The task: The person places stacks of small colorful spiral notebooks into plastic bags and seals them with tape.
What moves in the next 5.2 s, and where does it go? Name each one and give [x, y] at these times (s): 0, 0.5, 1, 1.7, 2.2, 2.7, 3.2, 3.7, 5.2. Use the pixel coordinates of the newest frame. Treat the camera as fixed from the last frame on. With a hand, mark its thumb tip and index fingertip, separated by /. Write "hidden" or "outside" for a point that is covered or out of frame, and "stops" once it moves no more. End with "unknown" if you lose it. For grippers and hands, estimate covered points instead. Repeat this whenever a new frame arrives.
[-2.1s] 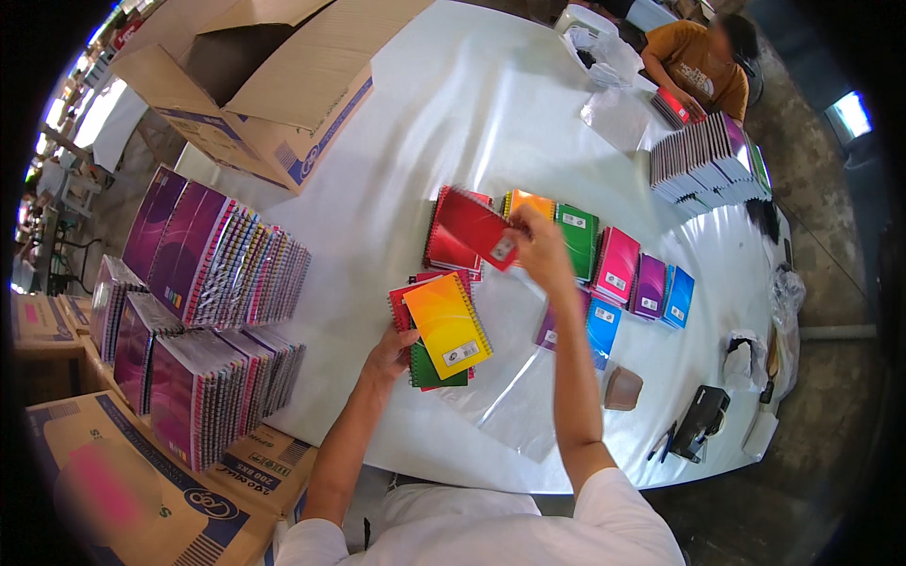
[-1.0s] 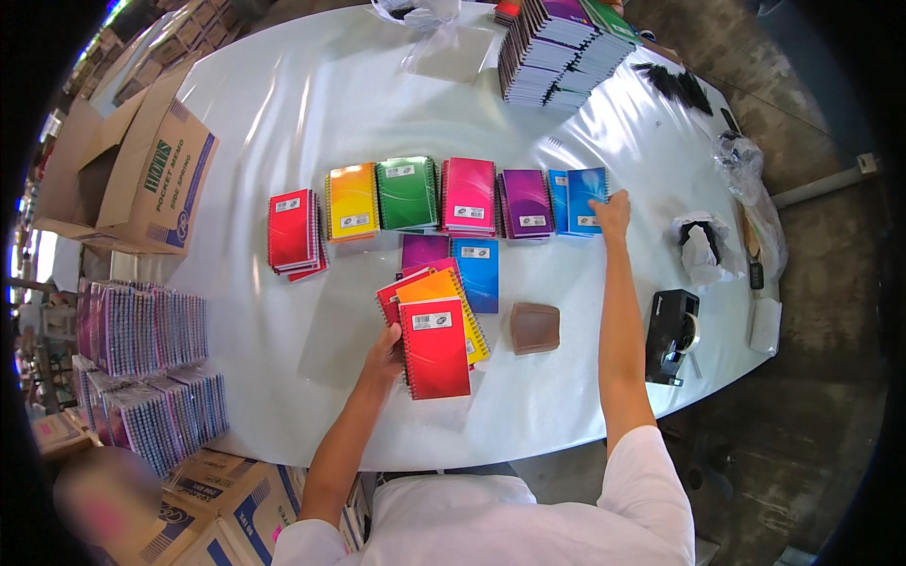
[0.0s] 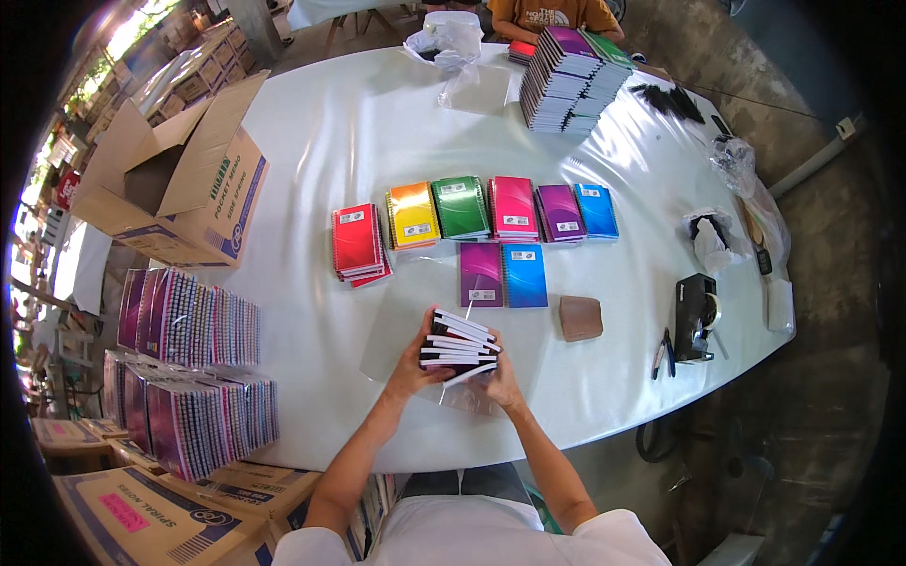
stack of small spiral notebooks with blue and purple outer covers: [460, 347] [479, 345] [486, 344] [470, 380] [458, 371] [454, 378] [454, 378] [455, 382] [450, 384]
clear plastic wrapper: [418, 340] [418, 340] [418, 340] [418, 340] [418, 340] [418, 340] [466, 385] stops
left hand: [453, 375]/[431, 304] [482, 375]/[450, 309] [449, 362]/[447, 322] [455, 393]/[442, 345] [446, 361]/[438, 342] [422, 365]/[419, 341] [424, 391]/[414, 363] [431, 387]/[422, 366] [451, 375]/[424, 342]
right hand: [460, 382]/[480, 329] [471, 374]/[493, 324] [481, 370]/[500, 325] [466, 402]/[484, 354] [465, 364]/[488, 348] [489, 363]/[493, 353] [537, 376]/[551, 374] [545, 380]/[554, 375] [482, 304]/[478, 300]

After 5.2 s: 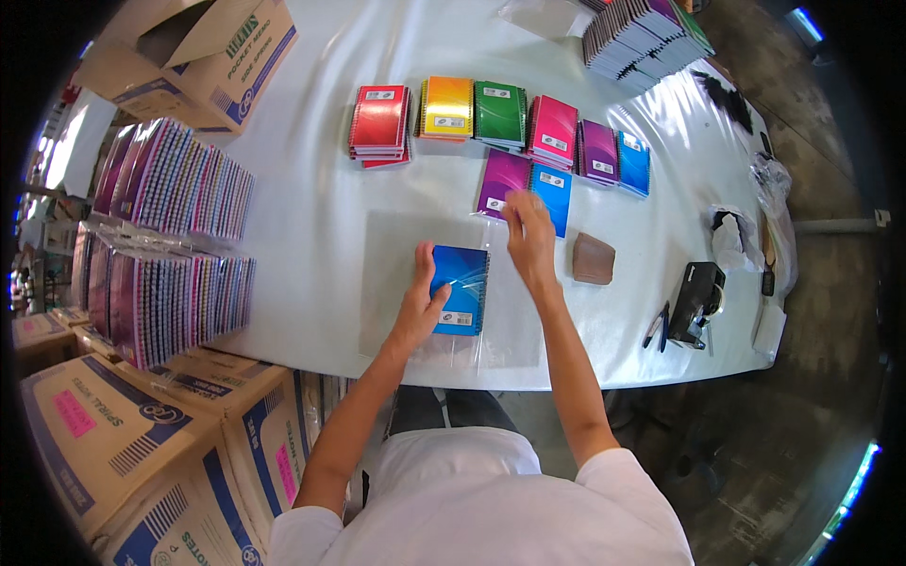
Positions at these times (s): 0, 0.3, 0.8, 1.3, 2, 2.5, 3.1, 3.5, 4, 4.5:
stack of small spiral notebooks with blue and purple outer covers: [457, 290] [463, 291] [469, 297] [462, 295] [464, 288] [462, 282] [470, 286] [487, 300] [520, 313] [483, 298]
clear plastic wrapper: [467, 290] [460, 293] [455, 281] [455, 289] [459, 294] [458, 293] [459, 296] [439, 301] [442, 298] [446, 298]
blue spiral notebook: [459, 290] [464, 291] [470, 296] [462, 295] [464, 288] [462, 282] [470, 286] [487, 300] [519, 312] [484, 298]
left hand: [450, 285]/[430, 242] [412, 292]/[386, 256] [425, 362]/[420, 315] [416, 279]/[394, 238] [441, 288]/[477, 279] [444, 273]/[465, 279] [452, 278]/[488, 267] [452, 260]/[513, 233] [434, 272]/[508, 227] [440, 276]/[509, 216]
right hand: [504, 217]/[501, 211] [466, 316]/[458, 301] [443, 304]/[447, 300] [441, 300]/[449, 301] [447, 304]/[451, 299] [458, 308]/[455, 296] [484, 325]/[460, 303] [672, 335]/[675, 333] [700, 340]/[693, 337] [645, 339]/[645, 344]

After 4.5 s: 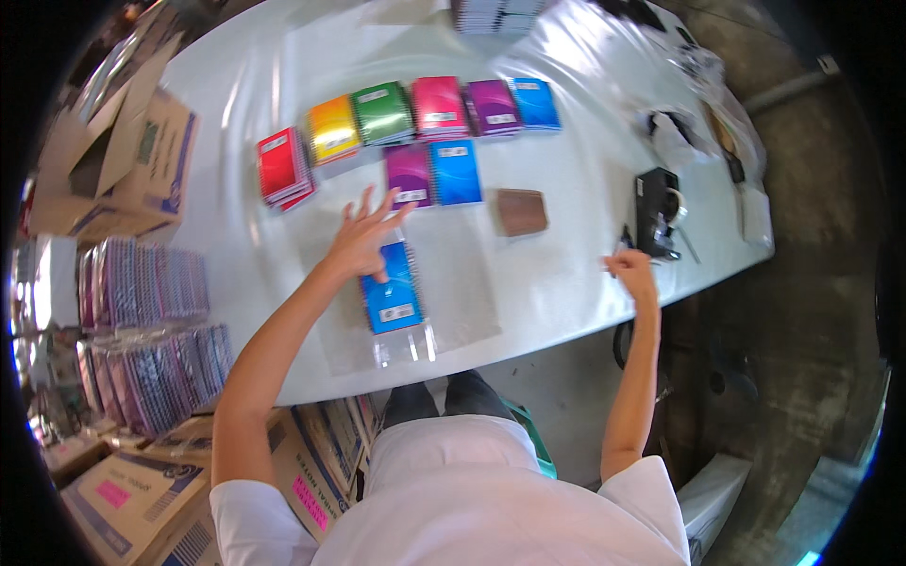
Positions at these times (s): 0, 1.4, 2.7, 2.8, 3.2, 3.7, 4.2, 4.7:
stack of small spiral notebooks with blue and purple outer covers: [389, 289] [409, 294] [404, 271] [403, 271] [406, 277] stops
clear plastic wrapper: [392, 300] [409, 294] [404, 271] [403, 271] [405, 272] stops
left hand: [377, 283]/[416, 204] [394, 315]/[367, 271] [395, 301]/[399, 275] [395, 293]/[399, 267] [395, 284]/[407, 244] [379, 311]/[399, 271] [368, 307]/[390, 268] [374, 309]/[399, 267]
right hand: [608, 267]/[612, 272] [415, 316]/[436, 255] [419, 296]/[418, 282] [420, 289]/[421, 276] [418, 282]/[408, 261] [553, 257]/[546, 242] [677, 247]/[671, 248] [612, 266]/[607, 272]

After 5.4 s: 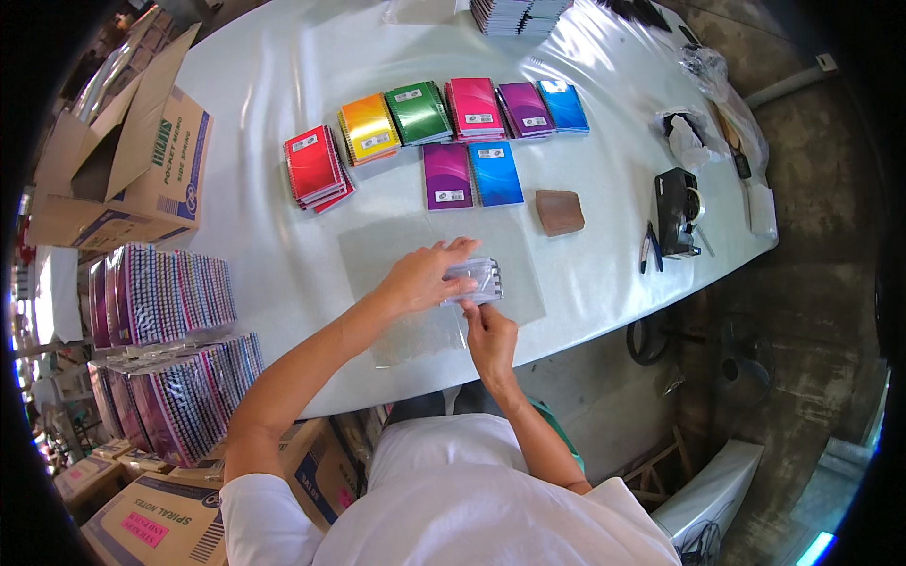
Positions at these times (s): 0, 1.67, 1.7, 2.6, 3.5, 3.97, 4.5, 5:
stack of small spiral notebooks with blue and purple outer covers: [471, 280] [487, 265] stops
clear plastic wrapper: [471, 280] [483, 265] stops
left hand: [470, 290]/[475, 246] [458, 308]/[458, 272] [458, 307]/[455, 270] [465, 301]/[475, 274] [471, 272]/[484, 250] [452, 299]/[482, 258] [444, 294]/[479, 255] [452, 294]/[485, 256]
right hand: [459, 304]/[468, 318] [515, 300]/[511, 267] [517, 300]/[513, 265] [501, 297]/[497, 276] [496, 273]/[490, 252] [537, 270]/[523, 259] [689, 237]/[682, 241] [635, 260]/[629, 261]

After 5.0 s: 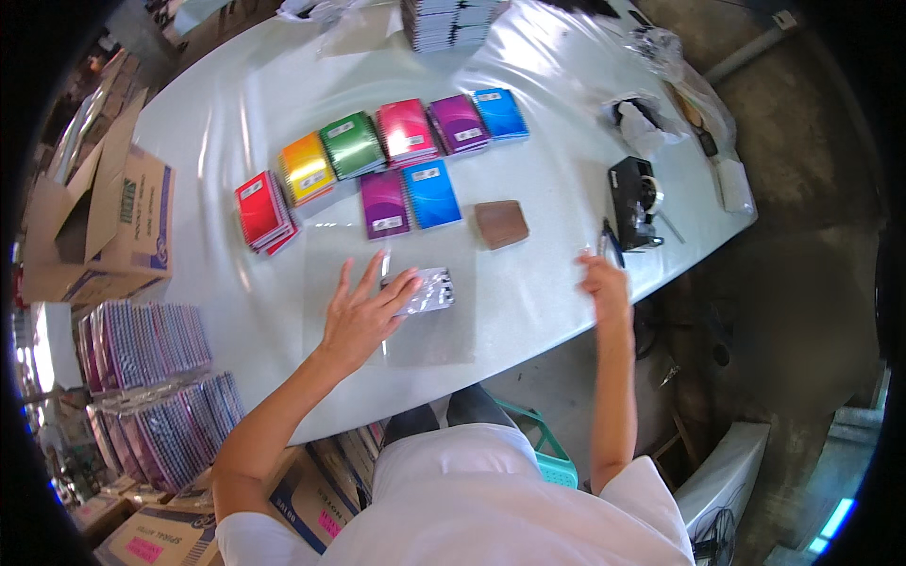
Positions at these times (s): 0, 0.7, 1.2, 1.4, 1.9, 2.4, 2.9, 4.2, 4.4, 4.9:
stack of small spiral notebooks with blue and purple outer covers: [420, 291] [436, 294] [436, 311] [358, 272] [79, 406] [103, 424] stops
bunch of assorted colorful spiral notebooks: hidden hidden hidden hidden hidden hidden hidden [440, 132] [402, 170] [371, 193]
clear plastic wrapper: [420, 291] [435, 294] [435, 312] [357, 272] [80, 404] [103, 423] hidden hidden hidden hidden
left hand: [397, 320]/[421, 281] [434, 306]/[431, 254] [439, 341]/[463, 311] [394, 335]/[415, 285] [300, 482]/[280, 478] [302, 473]/[284, 461] [284, 398]/[273, 373] [444, 147]/[434, 110] [407, 169]/[408, 163] [350, 188]/[366, 183]
right hand: [591, 264]/[585, 265] [430, 317]/[431, 329] [459, 294]/[444, 300] [375, 278]/[372, 276] [76, 398]/[85, 388] [97, 423]/[106, 396] [378, 130]/[381, 122] [447, 120]/[445, 116] [425, 111]/[435, 105] [388, 156]/[396, 155]

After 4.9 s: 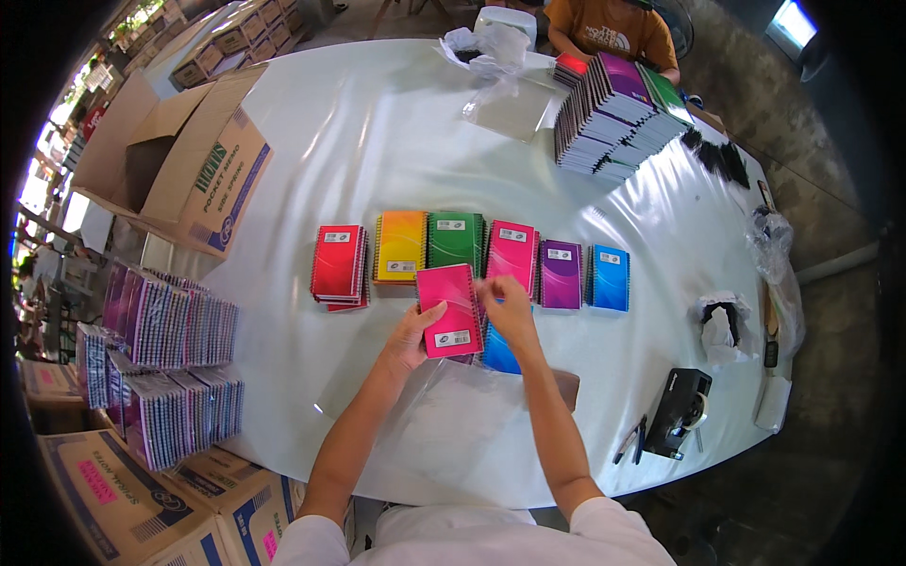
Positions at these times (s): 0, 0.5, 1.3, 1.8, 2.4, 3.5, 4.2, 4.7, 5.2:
bunch of assorted colorful spiral notebooks: [449, 310] [390, 314] [328, 320] [326, 320] [414, 317] [378, 355] [365, 341] [342, 335] [330, 341]
green spiral notebook: [453, 238] [442, 256] [336, 363] [337, 359] hidden hidden hidden hidden hidden
red spiral notebook: [337, 260] [337, 260] [337, 260] [347, 283] [414, 315] [364, 313] hidden hidden hidden
pink spiral notebook: [511, 258] [511, 258] [511, 258] [511, 258] [487, 259] [411, 356] [347, 302] hidden hidden
yellow spiral notebook: hidden hidden [390, 244] [390, 244] [390, 244] [390, 244] [402, 243] [316, 335] [291, 378]
left hand: [431, 299]/[448, 294] [359, 297]/[390, 293] [317, 321]/[331, 299] [295, 312]/[326, 300] [397, 311]/[417, 295] [347, 320]/[391, 314] [337, 328]/[356, 316] [304, 329]/[339, 313] [297, 332]/[327, 317]
right hand: [482, 278]/[489, 278] [456, 276]/[467, 278] [356, 282]/[379, 284] [370, 294]/[385, 304] [518, 256]/[518, 253] [385, 334]/[387, 312] [419, 256]/[443, 259] [348, 351]/[365, 357] [311, 340]/[310, 334]

